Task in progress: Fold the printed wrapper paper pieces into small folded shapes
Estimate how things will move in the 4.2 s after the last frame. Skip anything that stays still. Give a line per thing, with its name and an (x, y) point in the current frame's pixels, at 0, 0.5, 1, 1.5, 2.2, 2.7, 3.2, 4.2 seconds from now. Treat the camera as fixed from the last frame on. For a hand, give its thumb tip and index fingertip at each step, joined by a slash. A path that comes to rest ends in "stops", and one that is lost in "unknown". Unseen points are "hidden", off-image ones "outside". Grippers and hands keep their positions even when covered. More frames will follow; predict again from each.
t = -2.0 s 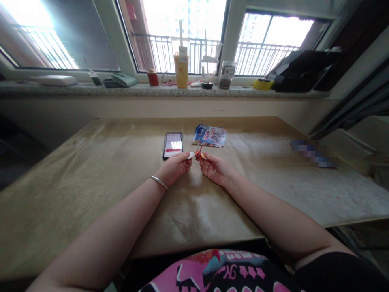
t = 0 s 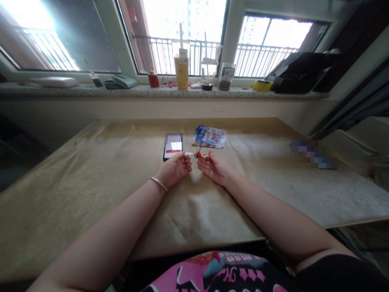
red and white paper crane: (198, 154) (200, 151) (203, 150) (201, 148) (189, 135) stops
blue and red printed paper sheet: (210, 137) (210, 137) (210, 137) (210, 137) (210, 137) (210, 137) (209, 136) (210, 152)
left hand: (186, 152)/(185, 159) (188, 153)/(190, 156) (197, 161)/(197, 165) (193, 169)/(195, 168) (192, 169)/(194, 167) (193, 169)/(195, 167) (193, 170)/(195, 167) (192, 171)/(195, 162)
right hand: (208, 152)/(204, 155) (215, 144)/(214, 154) (205, 154)/(209, 155) (204, 148)/(205, 150) (192, 137)/(194, 136) (198, 140)/(198, 138) (207, 144)/(207, 142) (213, 165)/(212, 167)

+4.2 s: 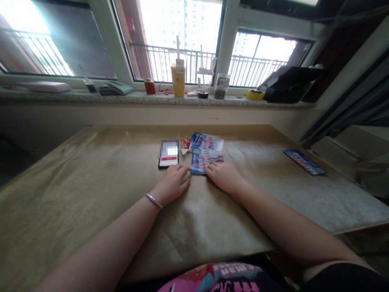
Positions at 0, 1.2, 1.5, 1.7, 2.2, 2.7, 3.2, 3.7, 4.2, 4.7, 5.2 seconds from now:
blue and red printed paper sheet: (207, 161) (203, 170) (203, 173) (204, 175) (206, 180) (206, 177) (207, 186) (209, 187) (206, 187) (205, 185) (205, 183)
left hand: (189, 180)/(192, 171) (196, 185)/(199, 176) (196, 185)/(198, 182) (195, 185)/(198, 183) (194, 184)/(197, 180) (193, 189)/(203, 188) (193, 189)/(202, 187) (200, 193)/(209, 186) (196, 189)/(204, 185) (190, 192)/(198, 188) (192, 191)/(198, 186)
right hand: (210, 174)/(209, 175) (217, 178)/(208, 178) (214, 183)/(211, 184) (216, 184)/(212, 185) (222, 184)/(218, 184) (219, 168)/(213, 169) (211, 176)/(211, 176) (209, 172)/(208, 171) (213, 185)/(206, 177) (211, 183)/(204, 174) (211, 179)/(203, 177)

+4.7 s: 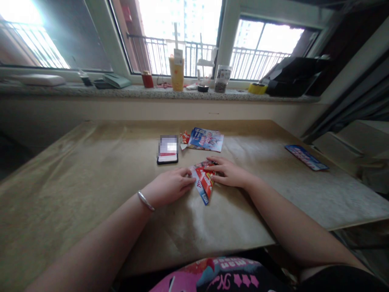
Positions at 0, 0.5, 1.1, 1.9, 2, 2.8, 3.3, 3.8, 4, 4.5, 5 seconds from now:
left hand: (189, 187)/(197, 183) (191, 186)/(197, 182) (191, 184)/(200, 180) (192, 183)/(199, 181) (191, 182)/(198, 180) (191, 181)/(199, 178) (197, 181)/(200, 178) (201, 180)/(200, 179) (200, 179)/(199, 179) (201, 179)/(198, 179) (202, 181)/(204, 173)
right hand: (210, 178)/(204, 170) (211, 175)/(202, 172) (208, 175)/(199, 173) (206, 176)/(198, 172) (207, 176)/(197, 172) (206, 177)/(196, 171) (206, 178)/(197, 172) (206, 178)/(200, 173) (205, 177)/(204, 173) (209, 177)/(211, 176) (212, 178)/(213, 175)

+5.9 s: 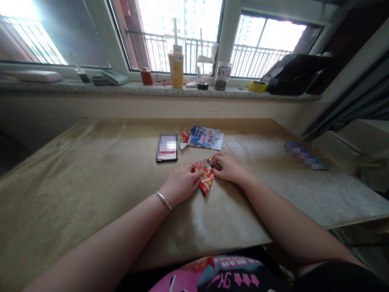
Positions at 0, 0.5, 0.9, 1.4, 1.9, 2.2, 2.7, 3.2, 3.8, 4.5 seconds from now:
right hand: (214, 170)/(212, 167) (215, 165)/(213, 154) (215, 163)/(213, 153) (216, 161)/(216, 152) (218, 158)/(217, 153) (218, 156)/(218, 152) (218, 155)/(219, 153) (220, 153)/(219, 153) (214, 167)/(216, 168) (211, 182)/(215, 183)

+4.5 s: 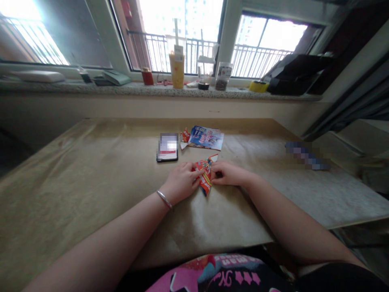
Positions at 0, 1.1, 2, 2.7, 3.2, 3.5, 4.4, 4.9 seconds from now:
blue and red printed paper sheet: (205, 174) (206, 173) (200, 166) (200, 164) (198, 164) stops
left hand: (201, 179)/(204, 172) (202, 182)/(206, 181) (193, 180)/(200, 180) (192, 176)/(200, 174) (182, 179)/(194, 176) (179, 178)/(190, 177) (174, 176)/(180, 180) (167, 175)/(177, 180)
right hand: (212, 182)/(216, 183) (211, 179)/(209, 175) (209, 172)/(205, 169) (208, 172)/(202, 174) stops

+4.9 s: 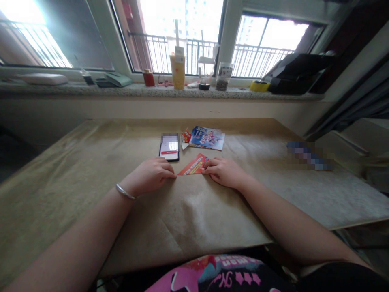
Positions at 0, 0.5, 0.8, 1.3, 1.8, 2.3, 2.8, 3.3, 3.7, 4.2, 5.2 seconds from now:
left hand: (168, 175)/(178, 180) (177, 176)/(184, 174) (186, 178)/(196, 174) (180, 177)/(190, 176) (175, 174)/(184, 177) (167, 174)/(179, 179) (165, 175)/(176, 180) (166, 175)/(173, 180) (179, 174)/(176, 171) (181, 174)/(183, 165) (180, 171)/(187, 158)
right hand: (210, 173)/(202, 175) (206, 173)/(198, 173) (202, 174)/(193, 173) (208, 173)/(197, 174) (219, 171)/(208, 176) (223, 170)/(215, 176) (228, 169)/(221, 176) (233, 168)/(226, 176) (214, 168)/(211, 164) (211, 169)/(208, 163) (210, 170)/(209, 171)

